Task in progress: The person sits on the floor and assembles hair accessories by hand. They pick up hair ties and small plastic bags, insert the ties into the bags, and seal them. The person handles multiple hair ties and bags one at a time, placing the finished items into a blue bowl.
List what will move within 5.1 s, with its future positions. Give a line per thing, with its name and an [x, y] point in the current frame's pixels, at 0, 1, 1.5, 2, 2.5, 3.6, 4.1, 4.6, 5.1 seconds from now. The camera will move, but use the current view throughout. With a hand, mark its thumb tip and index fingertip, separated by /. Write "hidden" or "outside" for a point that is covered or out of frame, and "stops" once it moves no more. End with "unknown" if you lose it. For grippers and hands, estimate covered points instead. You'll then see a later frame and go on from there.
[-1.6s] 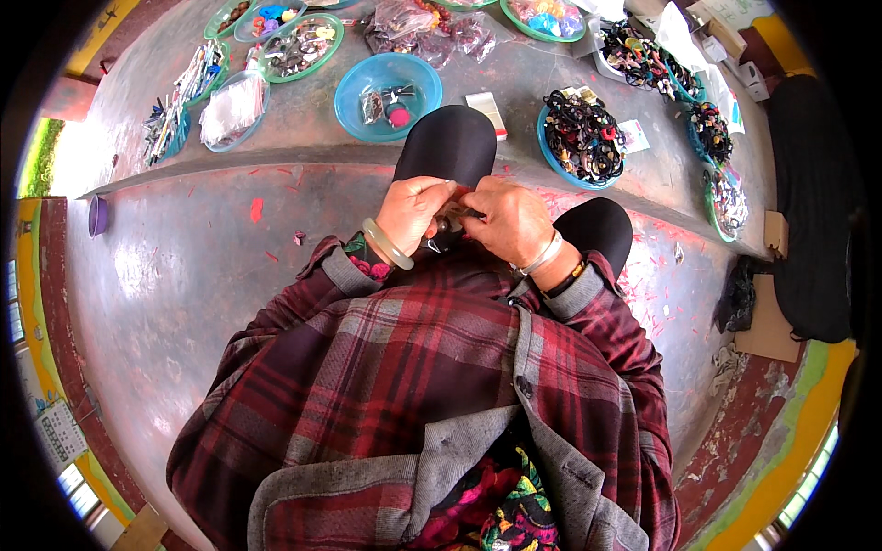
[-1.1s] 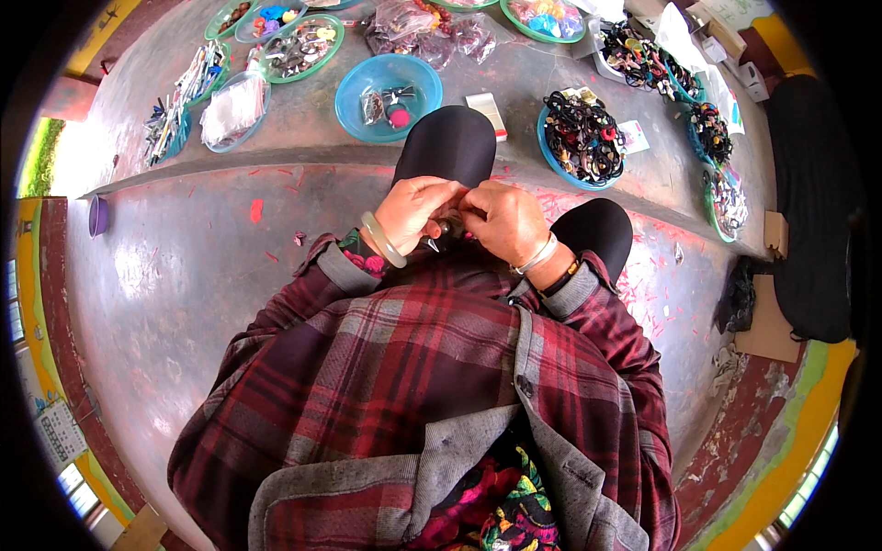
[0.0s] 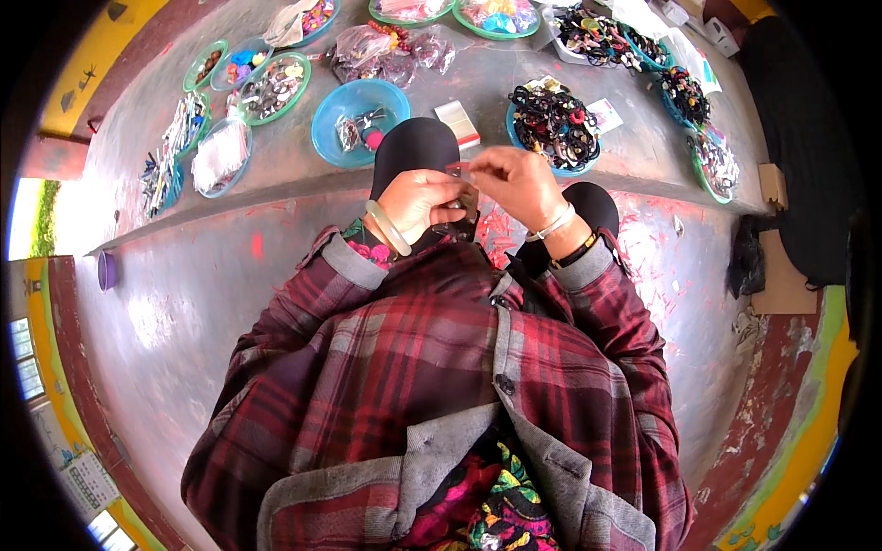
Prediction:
small clear plastic bag with black hair tie: [464, 207] [471, 183] [473, 190] [478, 202] [475, 200] [490, 210] [481, 206] [494, 206] [490, 198]
left hand: [456, 184]/[467, 185] [444, 157]/[458, 157] [462, 168]/[473, 167] [467, 173]/[481, 171] [458, 166]/[472, 172] [462, 171]/[463, 173] [455, 156]/[456, 161] [475, 185]/[477, 185] [460, 173]/[462, 173]
right hand: [481, 175]/[482, 171] [469, 204]/[465, 198] [485, 197]/[480, 177] [497, 184]/[494, 175] [501, 179]/[492, 179] [505, 176]/[499, 175] [503, 177]/[497, 182] [516, 171]/[506, 175] [518, 170]/[509, 176]

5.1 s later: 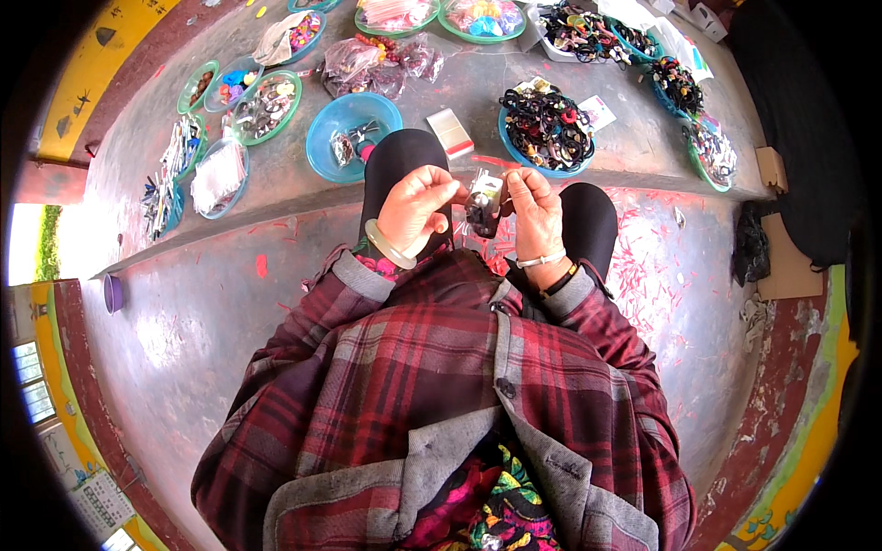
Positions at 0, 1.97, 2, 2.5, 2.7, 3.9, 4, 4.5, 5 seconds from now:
small clear plastic bag with black hair tie: [484, 207] [471, 236] [471, 236] [478, 237] [479, 237] [468, 211] stops
left hand: [452, 184]/[455, 184] [473, 223]/[477, 224] [473, 222]/[477, 223] [473, 216]/[483, 218] [473, 215]/[484, 219] [455, 183]/[471, 186] [454, 182]/[470, 184] [459, 183]/[473, 184] [465, 189]/[480, 190]
right hand: [511, 177]/[502, 183] [480, 210]/[479, 205] [480, 209]/[479, 204] [486, 198]/[484, 198] [487, 196]/[484, 196] [489, 197]/[489, 194] [491, 195]/[489, 194] stops

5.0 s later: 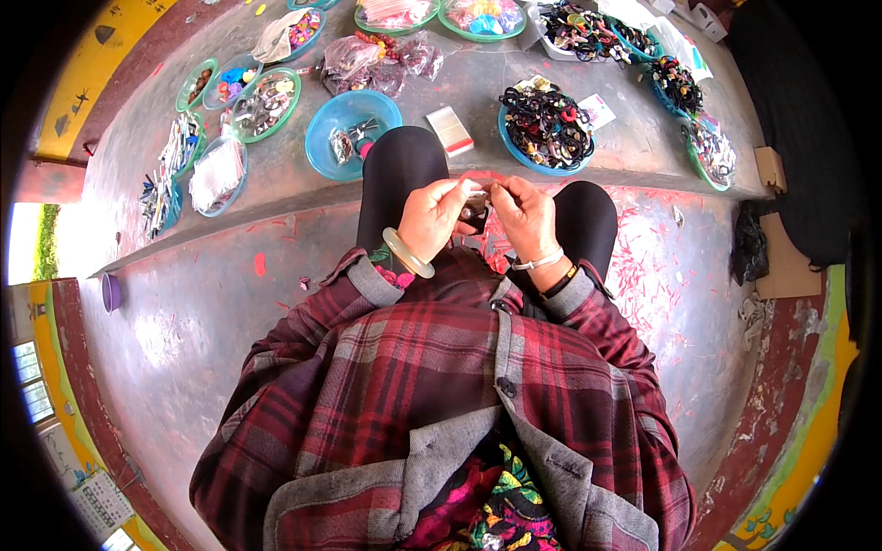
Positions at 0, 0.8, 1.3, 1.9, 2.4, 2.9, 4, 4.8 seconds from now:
left hand: [465, 186]/[480, 188] [453, 176]/[467, 186] [458, 181]/[473, 182] [455, 179]/[474, 181] [469, 183]/[485, 187] [484, 186]/[494, 185] [493, 218]/[494, 219] [494, 221]/[495, 222]
right hand: [496, 188]/[493, 190] [493, 188]/[490, 192] [493, 188]/[490, 192] [500, 189]/[495, 197] [509, 196]/[505, 207] [521, 195]/[524, 185] [503, 213]/[509, 214] [504, 215]/[508, 213]

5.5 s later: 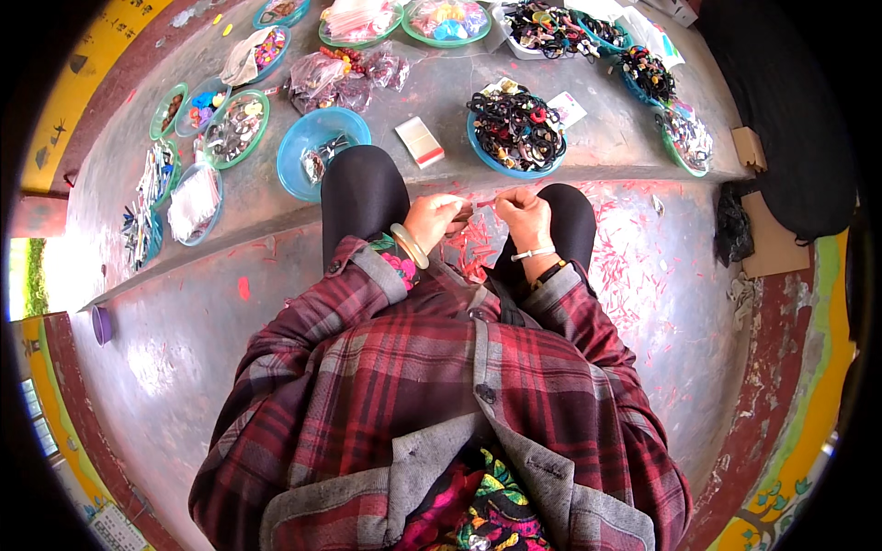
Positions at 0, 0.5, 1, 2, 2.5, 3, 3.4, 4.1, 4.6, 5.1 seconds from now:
small clear plastic bag with black hair tie: [459, 220] [462, 222] [463, 226] [463, 229] [478, 236] [481, 241] [479, 242] [479, 245] [477, 244] [473, 240]
thin red adhesive backing strip: [484, 204] [536, 190] hidden hidden hidden hidden hidden hidden hidden hidden
right hand: [498, 201]/[496, 201] [552, 189]/[550, 189] [635, 279]/[636, 281] [648, 265]/[635, 264] [546, 218]/[541, 197] [498, 219]/[497, 217] [492, 219]/[492, 217] [497, 221]/[492, 216] [497, 223]/[491, 220] [505, 212]/[496, 205]

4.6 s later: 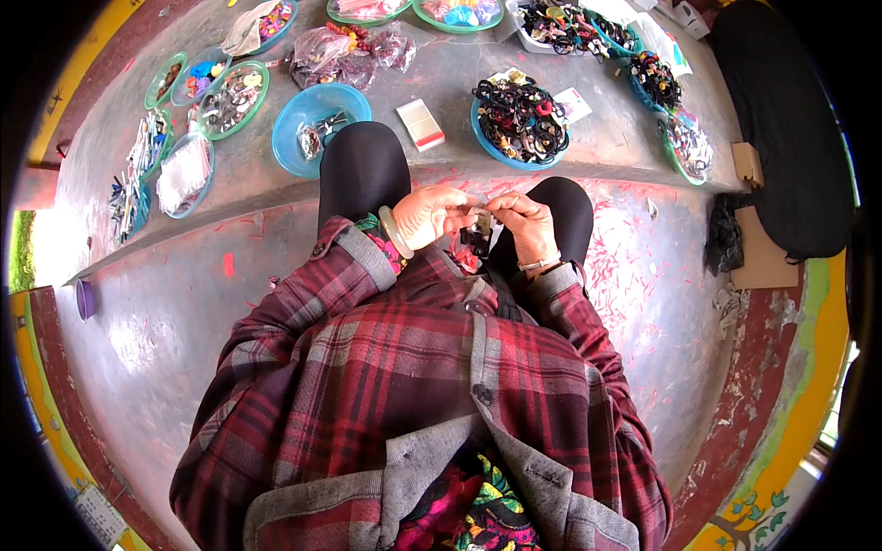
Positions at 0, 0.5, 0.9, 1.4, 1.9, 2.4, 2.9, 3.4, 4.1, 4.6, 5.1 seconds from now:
small clear plastic bag with black hair tie: [475, 231] [471, 227] [472, 223] [476, 228] [481, 223] [482, 232] [501, 211] [493, 209] [488, 217] [479, 204] [480, 202]
left hand: [461, 197]/[476, 198] [465, 197]/[472, 201] [472, 200]/[479, 201] [469, 195]/[475, 201] [481, 200]/[484, 197] [476, 208]/[475, 213] [480, 202]/[482, 221] [467, 204]/[468, 208] [476, 205]/[482, 206] [474, 203]/[478, 205] [469, 200]/[474, 200]
right hand: [497, 212]/[491, 208] [506, 201]/[498, 193] [489, 206]/[488, 199] [498, 205]/[497, 206] [499, 202]/[496, 207] [496, 207]/[494, 211] [528, 189]/[523, 193] [526, 188]/[518, 192] [518, 192]/[511, 198] [529, 186]/[507, 194] [509, 196]/[499, 203]

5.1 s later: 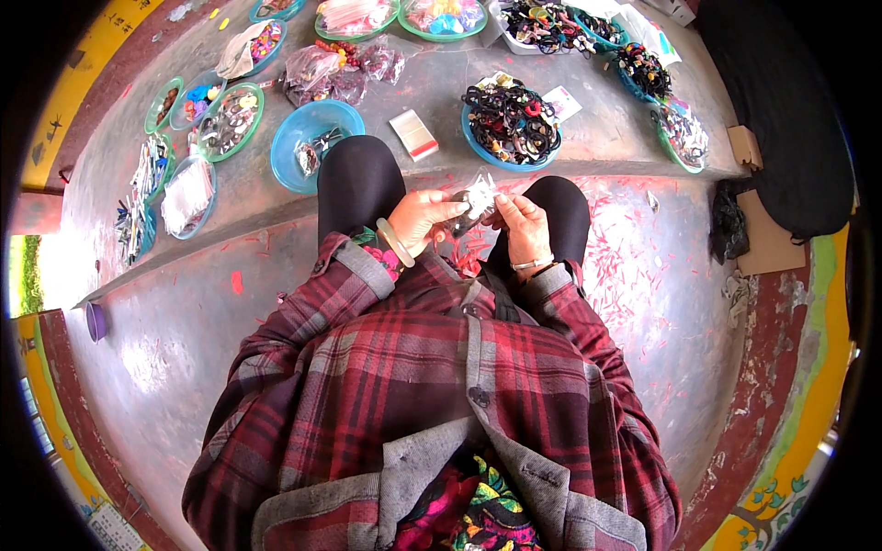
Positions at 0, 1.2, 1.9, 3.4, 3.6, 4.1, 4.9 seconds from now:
small clear plastic bag with black hair tie: [473, 207] [454, 161] [328, 167] [314, 140] stops
left hand: [461, 205]/[467, 205] [429, 177]/[433, 165] [310, 180]/[315, 171] [276, 155]/[288, 164] [314, 105]/[329, 122] [433, 180]/[438, 195] [431, 173]/[437, 194]
right hand: [501, 198]/[492, 206] [518, 192]/[504, 197] [505, 194]/[496, 201] [474, 214]/[469, 221] [453, 226]/[454, 233] [433, 161]/[446, 152] [426, 152]/[436, 146]

